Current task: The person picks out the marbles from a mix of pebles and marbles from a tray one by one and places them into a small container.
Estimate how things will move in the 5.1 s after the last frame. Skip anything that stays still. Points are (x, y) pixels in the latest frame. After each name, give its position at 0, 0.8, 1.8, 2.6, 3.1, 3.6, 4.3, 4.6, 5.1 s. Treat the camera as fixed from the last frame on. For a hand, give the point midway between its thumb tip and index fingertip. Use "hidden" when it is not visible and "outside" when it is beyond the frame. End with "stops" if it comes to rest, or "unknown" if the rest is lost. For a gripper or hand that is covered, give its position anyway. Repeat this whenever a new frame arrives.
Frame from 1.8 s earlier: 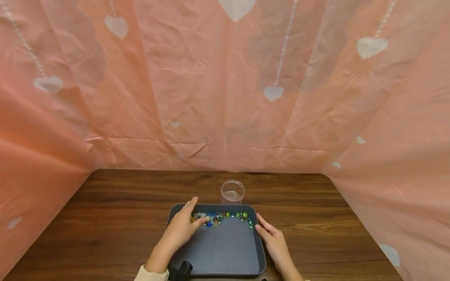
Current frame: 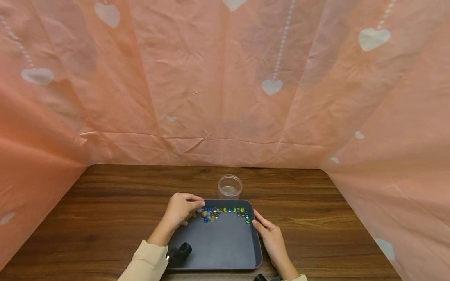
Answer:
clear glass marble: (204, 205) (232, 183) hidden hidden hidden hidden hidden hidden hidden
dark blue marble: (206, 220) (206, 220) (206, 220) (206, 220) (206, 220) (207, 218) (209, 215) (213, 192) (229, 182)
left hand: (210, 203) (236, 183) (240, 185) (220, 199) (213, 211) (210, 217) (213, 214) (216, 192) (233, 182)

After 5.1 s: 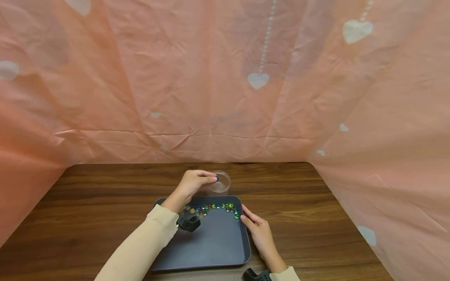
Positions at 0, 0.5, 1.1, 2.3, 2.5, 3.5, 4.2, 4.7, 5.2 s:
green marble: (237, 217) (237, 217) (237, 217) (237, 217) (237, 217) (221, 179) hidden hidden (224, 184)
left hand: (221, 178) (228, 182) (231, 183) (241, 216) (242, 216) (225, 179) (225, 181) (228, 181) (232, 198)

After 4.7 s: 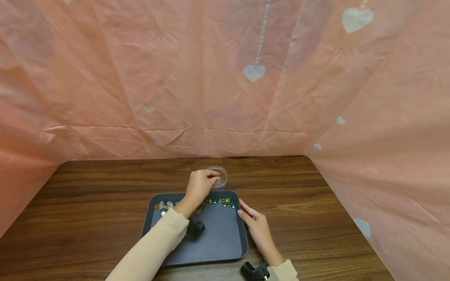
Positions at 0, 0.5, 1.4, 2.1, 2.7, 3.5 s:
dark green glass marble: (224, 205) (224, 205) (226, 207) (227, 192) (219, 173) hidden
left hand: (224, 177) (229, 194) (233, 206) (229, 190) (223, 173) (224, 176)

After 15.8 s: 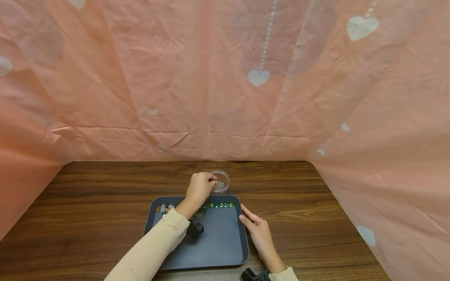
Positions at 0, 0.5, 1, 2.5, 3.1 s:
yellow-green marble: (231, 205) (231, 205) (231, 205) (235, 206) (225, 182)
left hand: (222, 182) (224, 184) (235, 202) (241, 206) (227, 182)

